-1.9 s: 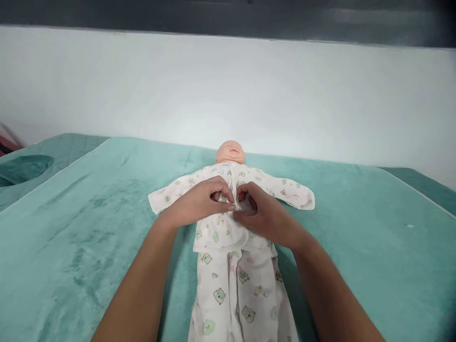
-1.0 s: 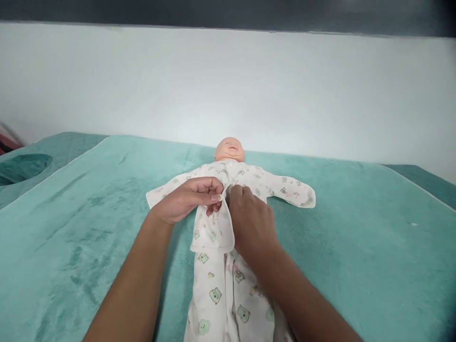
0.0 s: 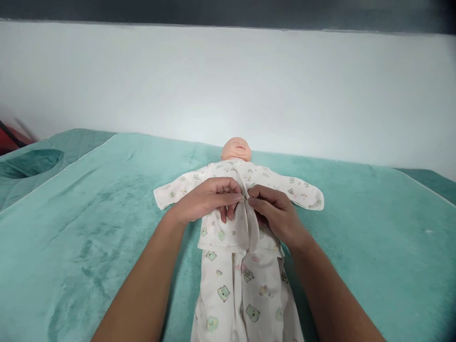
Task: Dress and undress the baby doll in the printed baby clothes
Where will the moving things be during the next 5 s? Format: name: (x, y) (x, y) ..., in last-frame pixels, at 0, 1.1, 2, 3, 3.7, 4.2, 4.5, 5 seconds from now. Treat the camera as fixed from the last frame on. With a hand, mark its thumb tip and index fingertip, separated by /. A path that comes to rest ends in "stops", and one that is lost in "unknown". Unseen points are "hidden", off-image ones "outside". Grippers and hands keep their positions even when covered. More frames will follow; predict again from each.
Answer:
left hand: (244, 196)/(240, 203) (247, 196)/(240, 205) (241, 196)/(241, 199) (215, 254)/(225, 250) (168, 216)/(164, 208) (152, 194)/(159, 182) (146, 193)/(153, 181) (168, 205)/(161, 189)
right hand: (247, 199)/(256, 211) (241, 204)/(250, 201) (246, 195)/(251, 197) (281, 256)/(265, 248) (291, 252)/(285, 246) (312, 192)/(315, 185) (325, 188)/(326, 182) (297, 204)/(303, 188)

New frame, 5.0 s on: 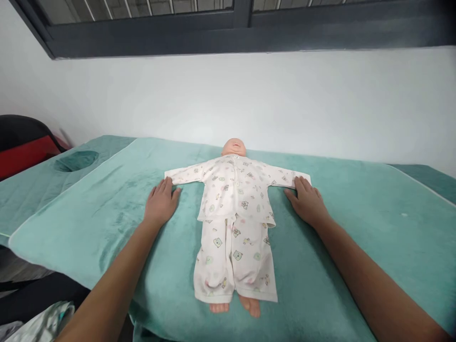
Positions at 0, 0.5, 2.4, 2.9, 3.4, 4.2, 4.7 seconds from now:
white garment with teal print: (41, 323) (41, 323) (41, 323) hidden hidden (391, 195) (349, 228)
left hand: (179, 188)/(174, 178) (219, 308)/(221, 284) (105, 319)/(100, 309) unknown
right hand: (284, 189)/(290, 177) (258, 299)/(258, 292) unknown

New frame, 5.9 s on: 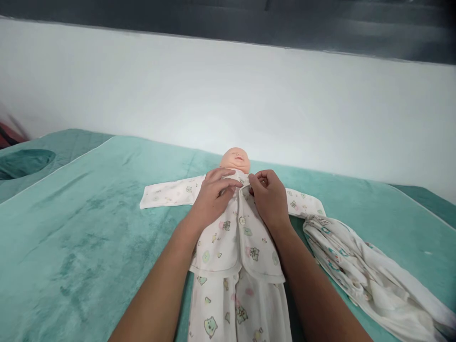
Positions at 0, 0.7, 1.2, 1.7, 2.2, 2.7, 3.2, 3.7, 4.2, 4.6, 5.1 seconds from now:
printed baby shirt: (237, 223) (239, 224) (240, 224) (242, 224) (241, 226) (242, 225) (241, 225) (236, 225) (228, 237) (184, 215) (192, 230)
left hand: (232, 186)/(244, 188) (235, 191)/(243, 193) (235, 192)/(246, 194) (240, 219)/(247, 217) (242, 221)/(244, 222) (244, 218)/(249, 221) (245, 219)/(245, 221) (246, 203)/(244, 191) (226, 191)/(227, 191) (171, 179)/(172, 173) (196, 192)/(200, 182)
right hand: (252, 176)/(253, 182) (245, 200)/(253, 209) (248, 192)/(249, 199) (247, 210)/(265, 228) (253, 227)/(264, 239) (252, 224)/(248, 229) (249, 216)/(248, 219) (280, 207)/(293, 217) (298, 219)/(300, 218) (275, 210)/(273, 203) (201, 189)/(203, 183)

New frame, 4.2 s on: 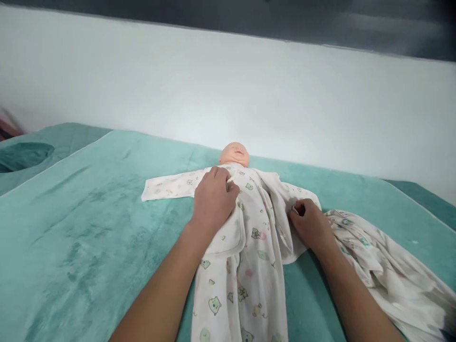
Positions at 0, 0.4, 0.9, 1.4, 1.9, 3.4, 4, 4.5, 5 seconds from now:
printed baby shirt: (229, 228) (188, 207) (196, 221) (192, 213) (197, 210) (185, 213) (195, 214) (199, 222) (297, 235)
left hand: (228, 183)/(229, 183) (174, 172)/(176, 167) (199, 185)/(203, 176) (182, 182)/(190, 172) (177, 181)/(185, 164) (160, 164)/(173, 171) (169, 179)/(172, 173) (198, 176)/(202, 172) (277, 194)/(267, 188)
right hand: (297, 211)/(299, 210) (276, 201)/(273, 195) (204, 182)/(206, 177) (191, 188)/(193, 183) (200, 178)/(200, 172) (195, 179)/(199, 174) (248, 181)/(240, 171) (287, 189)/(284, 187) (275, 194)/(273, 183)

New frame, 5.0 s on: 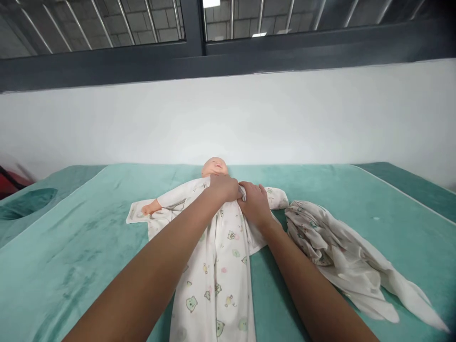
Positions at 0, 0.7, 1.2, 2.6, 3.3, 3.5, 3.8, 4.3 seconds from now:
printed baby shirt: (256, 228) (253, 229) (251, 224) (250, 221) (242, 228) stops
printed baby pants: (217, 268) (217, 268) (217, 268) (217, 268) (201, 283) (201, 291) (201, 297) (200, 306)
left hand: (238, 195)/(233, 192) (233, 204)/(230, 197) (236, 200)/(238, 190) (224, 186)/(220, 177) (197, 198)/(188, 194) (195, 199)/(188, 203) (189, 202)/(182, 218) (177, 257)/(176, 245)
right hand: (240, 196)/(238, 186) (245, 194)/(240, 184) (254, 192)/(247, 186) (268, 181)/(268, 177) (215, 212)/(216, 193) (214, 215)/(217, 201) (215, 215)/(228, 214) (218, 234)/(229, 232)

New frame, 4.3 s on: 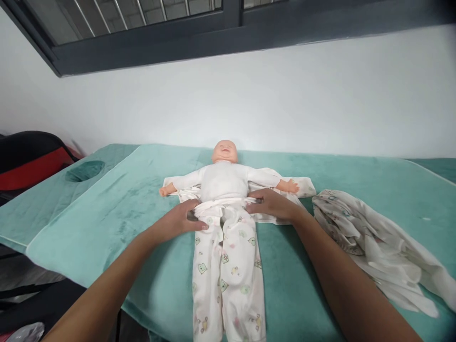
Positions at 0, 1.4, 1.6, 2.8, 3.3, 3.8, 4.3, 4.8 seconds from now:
baby doll: (224, 188) (224, 188) (224, 188) (224, 188) (224, 188) (229, 196) (225, 189) (149, 174)
printed baby pants: (227, 266) (225, 295) (229, 298) outside (131, 253) (169, 242) (164, 235) (164, 235)
left hand: (209, 224)/(206, 215) (197, 306)/(196, 268) outside/(204, 277) unknown
right hand: (246, 210)/(255, 211) (239, 297)/(240, 279) outside/(239, 278) (223, 331)/(221, 317) unknown

